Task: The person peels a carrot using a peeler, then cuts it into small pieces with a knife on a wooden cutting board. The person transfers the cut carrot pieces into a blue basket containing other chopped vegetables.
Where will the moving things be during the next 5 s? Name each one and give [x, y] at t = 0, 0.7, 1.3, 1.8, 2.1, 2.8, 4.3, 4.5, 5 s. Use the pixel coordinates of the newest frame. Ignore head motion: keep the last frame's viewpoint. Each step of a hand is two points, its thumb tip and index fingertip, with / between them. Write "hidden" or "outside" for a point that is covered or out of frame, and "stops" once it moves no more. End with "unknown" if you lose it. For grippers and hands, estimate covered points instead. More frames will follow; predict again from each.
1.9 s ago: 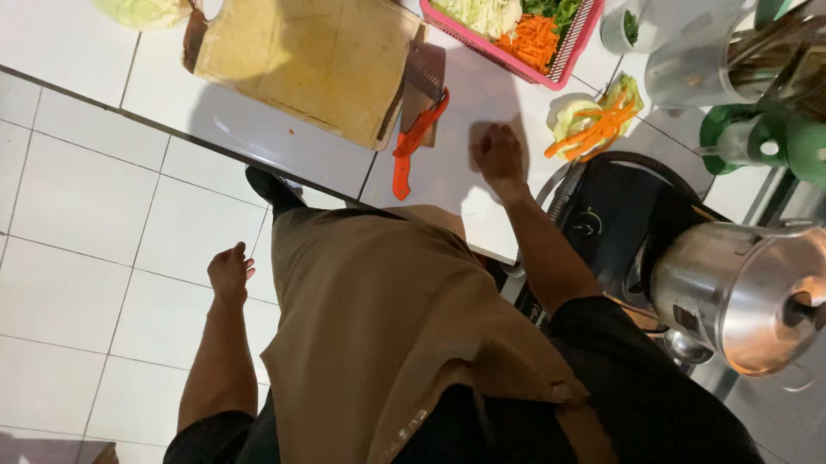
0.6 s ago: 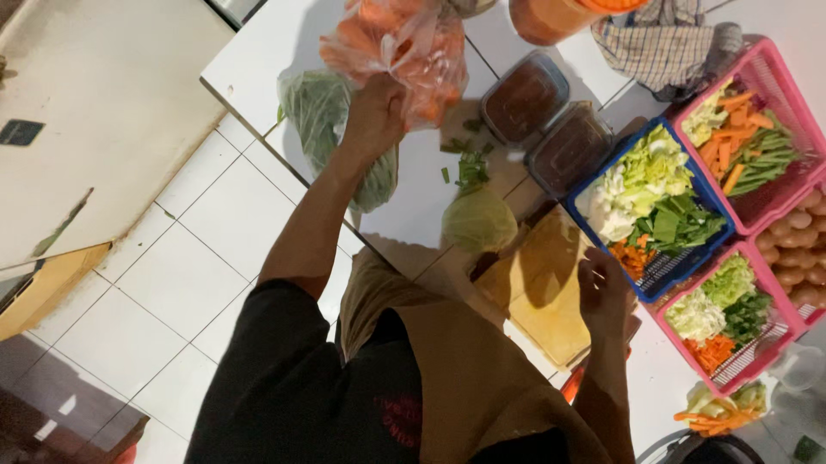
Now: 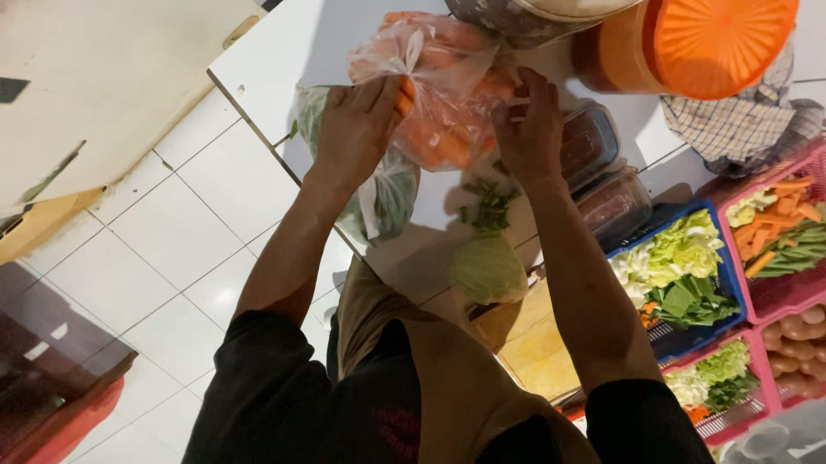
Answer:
carrot: hidden hidden [393, 142] [598, 431] [591, 406] [576, 406] [607, 436] [607, 438] [599, 440]
left hand: [394, 114]/[397, 84] [393, 91]/[393, 67] [437, 143]/[417, 100] outside/[636, 457] [603, 439]/[624, 433] [594, 432]/[604, 426] [570, 424]/[579, 411] [569, 426]/[585, 409] [570, 432]/[586, 419]
right hand: [501, 109]/[519, 71] [521, 211]/[530, 188] [621, 436]/[635, 434] outside outside outside outside outside outside

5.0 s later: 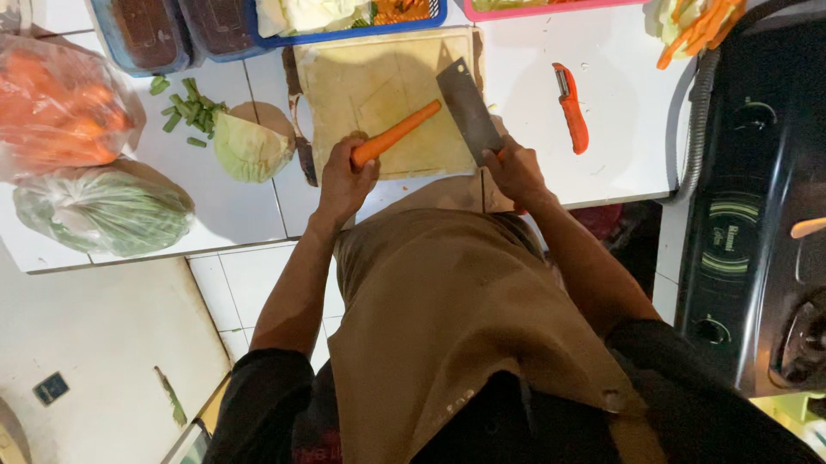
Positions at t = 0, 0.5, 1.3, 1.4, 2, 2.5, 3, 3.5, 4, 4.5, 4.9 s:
carrot: [396, 131] [380, 119] [511, 105] [515, 101] [548, 75] [542, 94] [537, 100] [543, 92] [546, 101] [541, 100] [540, 94]
red-orange vegetable peeler: [572, 110] [572, 110] [589, 124] [611, 116] [625, 120] [627, 92] [651, 57] [619, 129] [627, 66] [657, 85] [642, 126]
cleaver with orange handle: [476, 124] [520, 124] [497, 137] stops
left hand: [373, 160]/[361, 139] [374, 154]/[360, 138] [498, 101]/[518, 111] [499, 97]/[523, 104] [529, 85]/[541, 89] [522, 99]/[536, 105] [522, 103]/[541, 108] [528, 97]/[545, 95] [533, 103]/[551, 102] [528, 100]/[550, 102] [529, 97]/[546, 97]
right hand: [486, 152]/[496, 148] [531, 165]/[542, 159] [581, 138]/[583, 122] [573, 143]/[583, 130] [579, 146]/[591, 149] [580, 124]/[584, 124] [607, 90]/[612, 100] [574, 160]/[584, 155] [585, 92]/[587, 90] [605, 118]/[602, 116] [588, 157]/[601, 159]

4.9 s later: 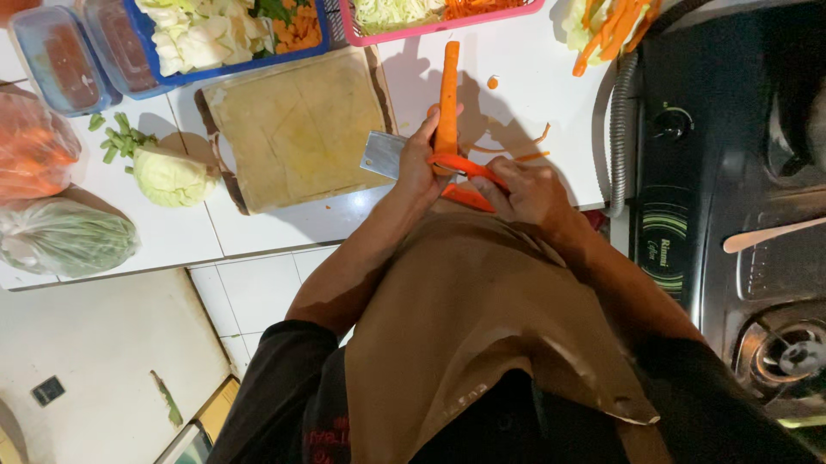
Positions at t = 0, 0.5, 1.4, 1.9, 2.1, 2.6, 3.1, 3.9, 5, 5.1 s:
carrot: [448, 106] [469, 134] [449, 109] [455, 129] [445, 120] [445, 115] [473, 142] [455, 123] stops
red-orange vegetable peeler: [470, 168] [506, 56] [468, 172] [511, 40] [484, 114] [468, 175] [524, 58] [470, 183] stops
left hand: [433, 111]/[459, 107] [448, 133]/[470, 143] [434, 118]/[457, 110] [442, 128]/[464, 123] [433, 118]/[456, 115] [432, 115]/[456, 108] [456, 137]/[473, 149] [440, 129]/[464, 124] stops
right hand: [476, 181]/[494, 181] [508, 65]/[521, 71] [478, 185]/[493, 182] [508, 55]/[524, 67] [495, 133]/[502, 137] [478, 190]/[490, 183] [519, 66]/[535, 78] [483, 201]/[496, 188] stops

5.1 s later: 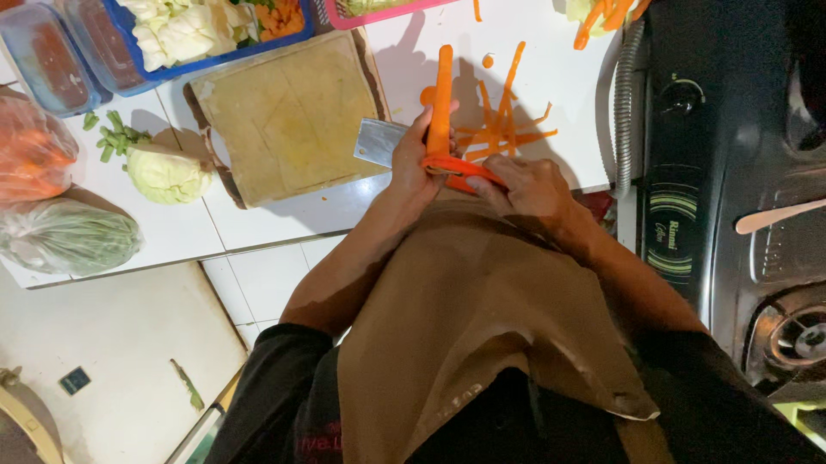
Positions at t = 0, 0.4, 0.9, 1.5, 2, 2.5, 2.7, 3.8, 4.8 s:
carrot: [441, 108] [456, 118] [449, 111] [454, 108] [442, 129] [259, 117] [238, 155] [309, 114] [311, 114]
red-orange vegetable peeler: [462, 166] [495, 90] [470, 139] [463, 170] [534, 38] [560, 31] stops
cleaver with orange handle: [385, 147] [385, 147] [385, 147] [385, 147] [385, 147] [399, 160] [382, 162] [250, 181] [260, 167]
left hand: [425, 108]/[453, 104] [437, 118]/[464, 111] [429, 108]/[453, 108] [436, 113]/[460, 109] [426, 135]/[442, 134] [271, 150]/[252, 128] [257, 162]/[222, 139] [296, 149]/[297, 144] [294, 155]/[292, 155]
right hand: [473, 184]/[483, 171] [498, 109]/[507, 115] [482, 155]/[496, 154] [478, 188]/[490, 177] [536, 57]/[550, 58] [443, 176]/[452, 139] [436, 183]/[434, 145] [346, 178]/[353, 174] [346, 178]/[355, 168]

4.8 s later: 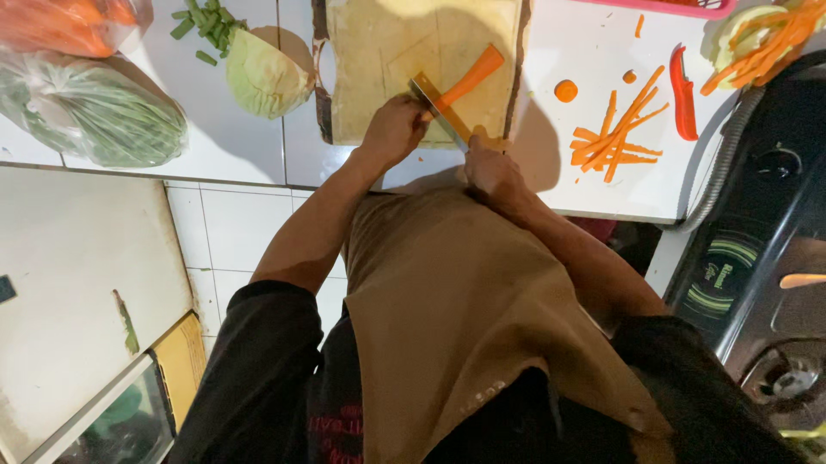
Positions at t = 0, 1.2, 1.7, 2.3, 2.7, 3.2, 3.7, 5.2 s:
carrot: [462, 85] [458, 81] [462, 87] [464, 85] [463, 86] [475, 80] [481, 67] [535, 109]
cleaver with orange handle: [448, 120] [461, 95] [503, 91] [483, 107] [466, 97] [534, 123] [590, 121] [515, 154]
left hand: [424, 119]/[419, 118] [439, 112]/[432, 92] [456, 99]/[444, 64] [452, 101]/[449, 97] [450, 105]/[451, 94] [463, 87]/[456, 59] [496, 45]/[498, 41] [476, 177]/[556, 70]
right hand: [469, 159]/[476, 151] [487, 139]/[490, 132] [516, 128]/[531, 127] [505, 157]/[511, 151] [496, 147]/[498, 133] [532, 162]/[543, 147] [582, 169]/[568, 140] [529, 225]/[553, 124]

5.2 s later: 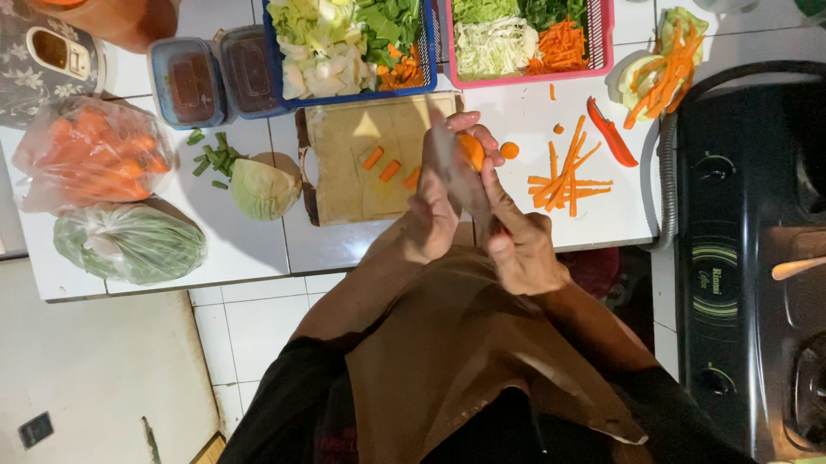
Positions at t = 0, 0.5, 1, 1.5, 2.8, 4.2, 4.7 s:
carrot: [470, 151] [560, 153] [653, 116] [572, 64] [659, 73] [620, 106] [616, 113]
cleaver with orange handle: [462, 180] [631, 135] [704, 93] [651, 54] [635, 110] [688, 77] [669, 85]
left hand: [439, 200]/[480, 126] [537, 126]/[573, 129] [640, 91]/[658, 99] [589, 61]/[579, 60] [689, 78]/[673, 39] [620, 76]/[618, 89] [609, 77]/[620, 97]
right hand: [493, 234]/[495, 163] [680, 194]/[615, 252] [758, 138]/[685, 205] [680, 81]/[638, 125] [667, 164]/[673, 95] [744, 126]/[679, 196] [719, 125]/[673, 195]

